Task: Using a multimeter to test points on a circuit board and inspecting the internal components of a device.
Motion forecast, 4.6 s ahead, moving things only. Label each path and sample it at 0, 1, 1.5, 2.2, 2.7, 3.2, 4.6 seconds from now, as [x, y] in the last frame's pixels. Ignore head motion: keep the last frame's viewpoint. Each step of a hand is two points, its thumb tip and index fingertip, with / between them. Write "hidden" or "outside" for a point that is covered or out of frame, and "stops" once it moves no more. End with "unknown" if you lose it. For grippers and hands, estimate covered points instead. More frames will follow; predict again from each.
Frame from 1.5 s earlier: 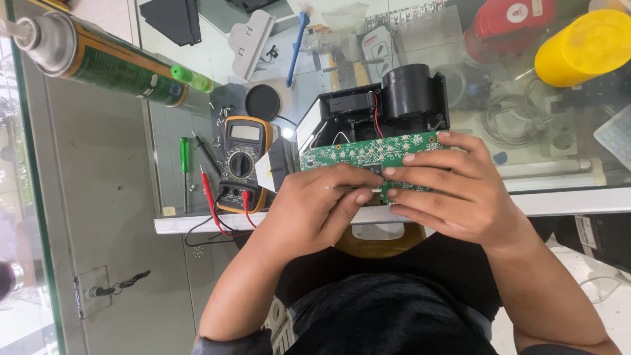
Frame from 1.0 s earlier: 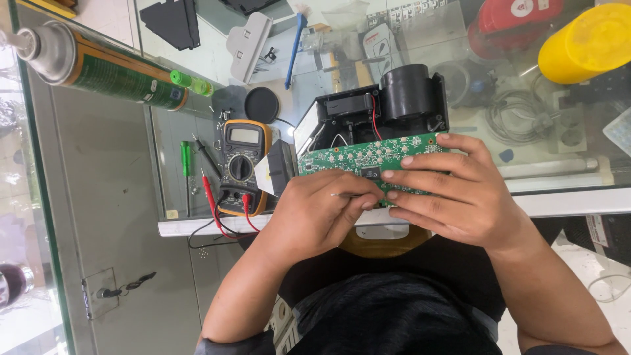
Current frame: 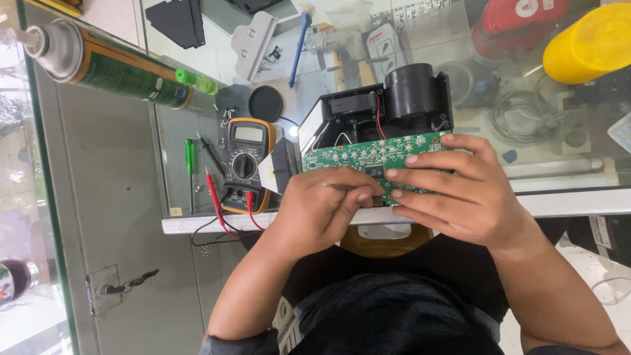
green circuit board: [381, 164] [375, 165] [374, 171] [372, 170] [372, 171] [372, 172] [365, 160]
metal tweezers: [347, 187] [331, 204] [321, 238] [339, 214] [336, 230] [300, 246] [291, 220]
left hand: [363, 190]/[371, 193] [350, 202]/[358, 198] [330, 235]/[342, 221] [339, 211]/[342, 214] [342, 232]/[348, 227] [305, 251]/[302, 241] [295, 221]/[297, 212]
right hand: [390, 202]/[393, 194] [389, 200]/[386, 197] [389, 202]/[388, 193] [389, 203]/[388, 194] [389, 204]/[389, 192] [433, 198]/[435, 164] [433, 156]/[430, 152]

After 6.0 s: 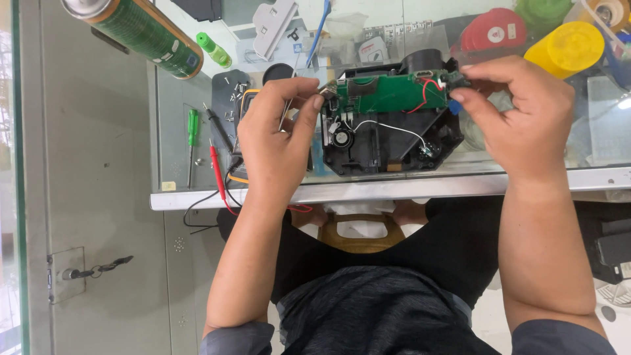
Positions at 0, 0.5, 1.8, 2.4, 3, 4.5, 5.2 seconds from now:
green circuit board: [392, 94] [387, 83] [392, 90] [377, 78] [377, 73] [380, 73] [388, 87]
metal tweezers: [287, 106] [284, 100] [274, 82] [317, 65] [307, 69] hidden [334, 72]
left hand: [314, 100]/[315, 90] [313, 88]/[315, 81] [273, 111]/[296, 93] [330, 93]/[336, 83] [321, 92]/[325, 85] [328, 90]/[333, 82] [346, 99]/[349, 90]
right hand: [454, 83]/[469, 72] [451, 67]/[460, 52] [456, 72]/[462, 61] [452, 32]/[451, 26] [445, 133]/[446, 128] [447, 150]/[427, 149] [439, 162]/[423, 154]

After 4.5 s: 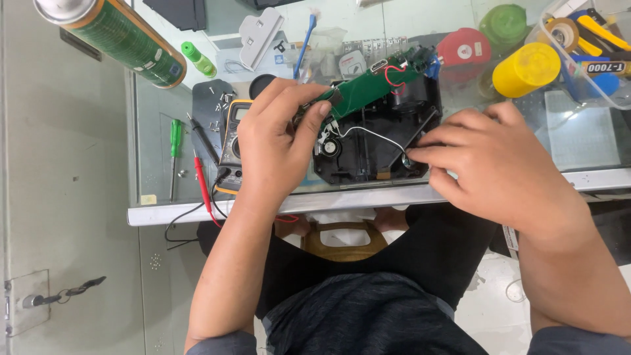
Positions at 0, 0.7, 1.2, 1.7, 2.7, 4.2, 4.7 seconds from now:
green circuit board: [372, 87] [379, 99] [381, 108] [377, 110] [376, 113] [368, 91] [374, 86]
metal tweezers: hidden [330, 87] [341, 87] [331, 79] [155, 147] [161, 153] [161, 153]
black and white tapered lens housing: [286, 150] [286, 150] [286, 150] [286, 150] [286, 150] [335, 175] [366, 149]
left hand: [322, 102]/[326, 95] [339, 111]/[342, 102] [351, 114]/[352, 106] [353, 122]/[342, 97] [160, 159]/[149, 154] [342, 209]/[324, 139] [384, 185]/[372, 119]
right hand: [432, 159]/[413, 158] [426, 171]/[410, 163] [420, 171]/[410, 165] [409, 112]/[419, 83] [403, 108]/[407, 90] [395, 66]/[390, 56] [399, 70]/[394, 53]

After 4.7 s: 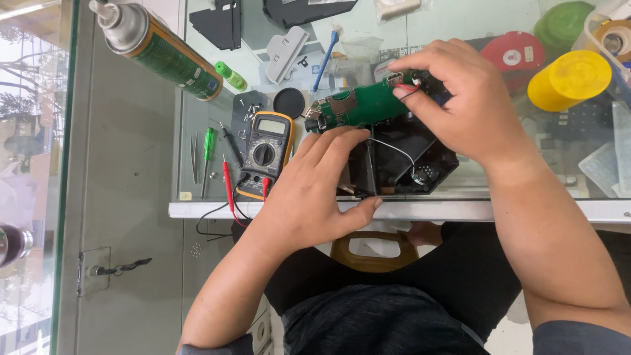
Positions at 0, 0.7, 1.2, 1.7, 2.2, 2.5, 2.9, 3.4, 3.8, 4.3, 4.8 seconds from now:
green circuit board: [370, 103] [376, 103] [353, 102] [341, 105] [331, 103] [324, 101] [324, 103] [323, 105] [326, 106] [324, 107] [307, 110]
black and white tapered lens housing: [363, 164] [360, 163] [340, 170] [335, 166] [356, 158] [349, 155] [351, 158] [359, 158] [359, 160] [290, 163] [311, 173]
left hand: [377, 199]/[365, 135] [373, 197]/[360, 133] [349, 208]/[333, 145] [344, 206]/[319, 137] [370, 192]/[352, 132] [364, 189]/[349, 128] [363, 189]/[353, 128] [367, 185]/[358, 126] [370, 192]/[356, 137] [302, 210]/[253, 152] [319, 213]/[292, 155]
right hand: [398, 86]/[392, 70] [398, 150]/[425, 154] [365, 87]/[390, 104] [351, 90]/[365, 87] [339, 89]/[353, 83] [337, 85]/[347, 78] [339, 86]/[347, 78] [346, 81]/[345, 83] [334, 80]/[348, 83] [345, 67]/[340, 79] [311, 71]/[309, 79]

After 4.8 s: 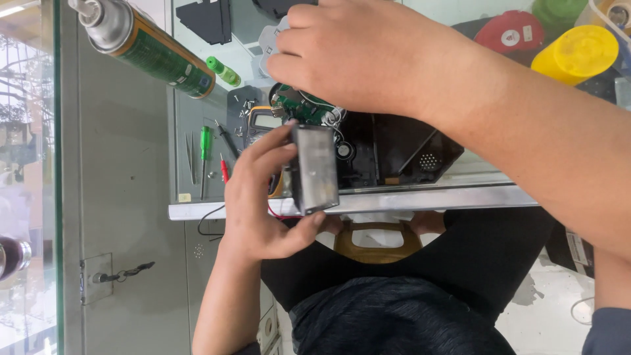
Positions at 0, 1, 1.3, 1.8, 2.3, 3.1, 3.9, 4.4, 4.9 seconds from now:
green circuit board: [306, 104] [294, 93] [295, 95] [305, 94] [307, 95] [313, 89] [325, 77] [316, 81] [315, 80]
black and white tapered lens housing: [313, 169] [351, 146] [355, 146] [357, 147] [359, 141] [359, 143] [360, 144] [361, 142] [386, 116]
left hand: [323, 210]/[293, 151] [368, 166]/[359, 116] [374, 165]/[366, 116] [366, 168]/[360, 119] [347, 162]/[350, 131] [276, 113]/[273, 91] [281, 111]/[278, 83] [285, 119]/[279, 90] [287, 116]/[287, 93]
right hand: [308, 62]/[306, 70] [297, 72]/[314, 69] [297, 75]/[312, 72] [302, 75]/[314, 69] [306, 78]/[316, 69] [310, 80]/[313, 75] [368, 178]/[365, 112] [366, 172]/[364, 113] [396, 153]/[391, 83]

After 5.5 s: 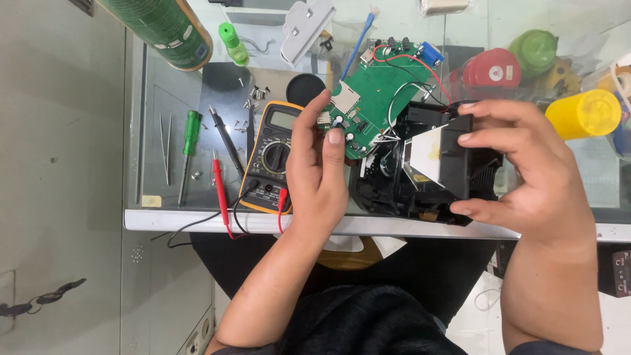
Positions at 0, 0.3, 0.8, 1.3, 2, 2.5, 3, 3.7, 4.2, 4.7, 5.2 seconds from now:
green circuit board: [381, 96] [378, 97] [381, 96] [379, 94] [372, 93] [374, 90] [383, 79] [393, 81] [397, 88] [391, 98] [396, 104]
black and white tapered lens housing: [440, 156] [431, 163] [405, 177] [404, 168] [405, 167] [407, 168] [438, 174] [455, 170] [421, 174] [401, 174] [392, 172]
left hand: [334, 133]/[328, 98] [335, 134]/[330, 101] [337, 134]/[332, 102] [339, 134]/[331, 103] [348, 134]/[335, 107] [351, 136]/[337, 108] [332, 139]/[326, 116] [310, 136]/[306, 97] [308, 126]/[312, 89] [307, 129]/[311, 94] [321, 141]/[321, 100]
right hand: [455, 209]/[467, 141] [437, 215]/[459, 149] [417, 221]/[425, 167] [414, 210]/[419, 160] [419, 208]/[413, 156] [422, 209]/[415, 158] [460, 212]/[447, 146] [466, 220]/[481, 147] [430, 224]/[449, 157] [411, 216]/[419, 162] [401, 209]/[402, 162]

